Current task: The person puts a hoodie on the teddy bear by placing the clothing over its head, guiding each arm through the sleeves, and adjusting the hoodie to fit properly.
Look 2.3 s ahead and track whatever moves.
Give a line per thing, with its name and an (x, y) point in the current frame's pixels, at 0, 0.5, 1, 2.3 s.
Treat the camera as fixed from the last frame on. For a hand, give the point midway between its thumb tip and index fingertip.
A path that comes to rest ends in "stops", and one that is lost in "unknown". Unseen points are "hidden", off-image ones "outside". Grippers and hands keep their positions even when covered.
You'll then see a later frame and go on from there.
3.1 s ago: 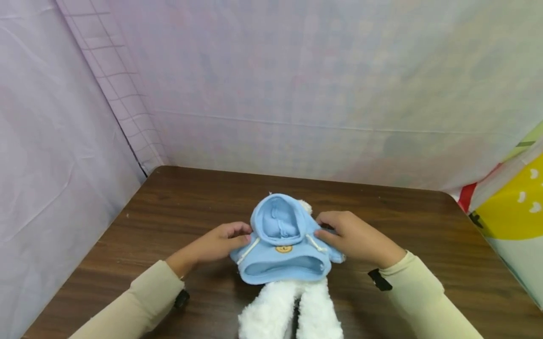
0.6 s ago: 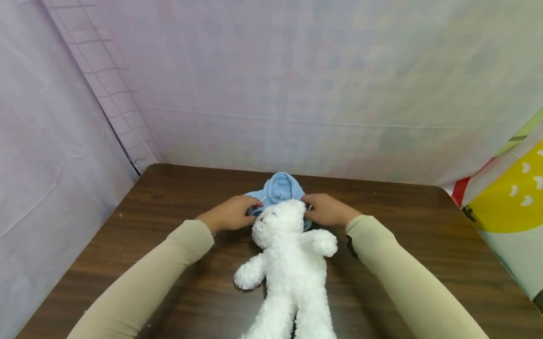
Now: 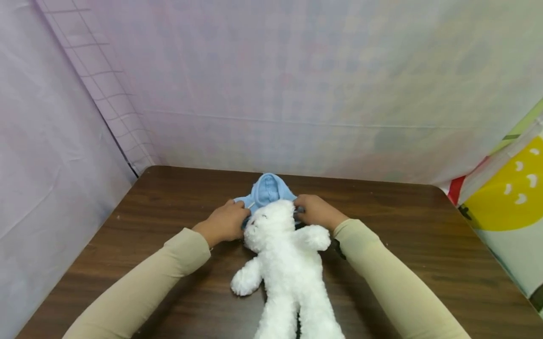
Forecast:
left hand: (257, 225) (261, 228) (269, 219) unknown
right hand: (302, 213) (301, 207) (306, 203) unknown

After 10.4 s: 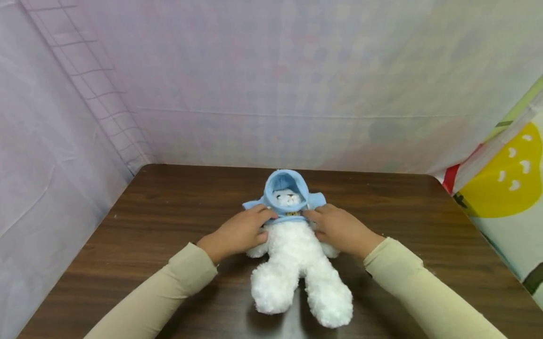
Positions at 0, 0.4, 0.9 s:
right hand: (315, 223) (330, 211) unknown

